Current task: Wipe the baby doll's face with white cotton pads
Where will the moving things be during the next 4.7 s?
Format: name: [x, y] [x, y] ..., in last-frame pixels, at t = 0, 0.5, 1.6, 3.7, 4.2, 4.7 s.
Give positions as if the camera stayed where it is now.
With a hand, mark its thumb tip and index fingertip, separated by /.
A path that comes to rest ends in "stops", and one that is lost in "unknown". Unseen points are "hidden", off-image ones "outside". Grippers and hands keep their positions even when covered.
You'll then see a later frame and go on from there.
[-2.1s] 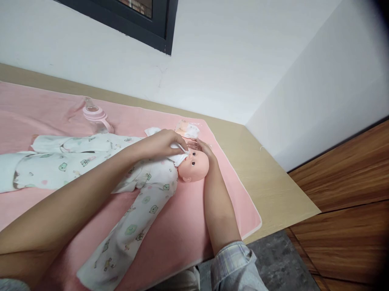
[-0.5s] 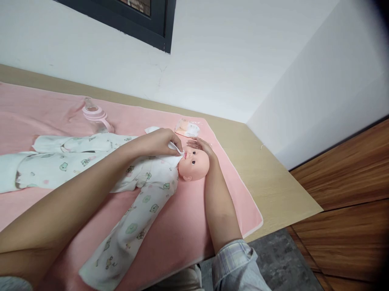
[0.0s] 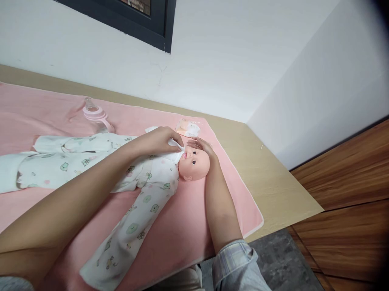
white cotton pad: [176, 151] [178, 151] [177, 136] [188, 141] stops
baby bottle with pink handles: [95, 116] [95, 116] [95, 116] [95, 116] [103, 110] [110, 106]
clear bottle cap: hidden hidden hidden hidden [209, 142] [219, 134]
left hand: [181, 150]/[182, 150] [182, 149]/[185, 150] [181, 135]/[183, 134] [109, 85]/[99, 72] unknown
right hand: [196, 137]/[192, 139] [196, 138]/[193, 139] [199, 128]/[195, 131] [199, 140]/[197, 135] [203, 147]/[209, 137] [214, 131]/[221, 128]

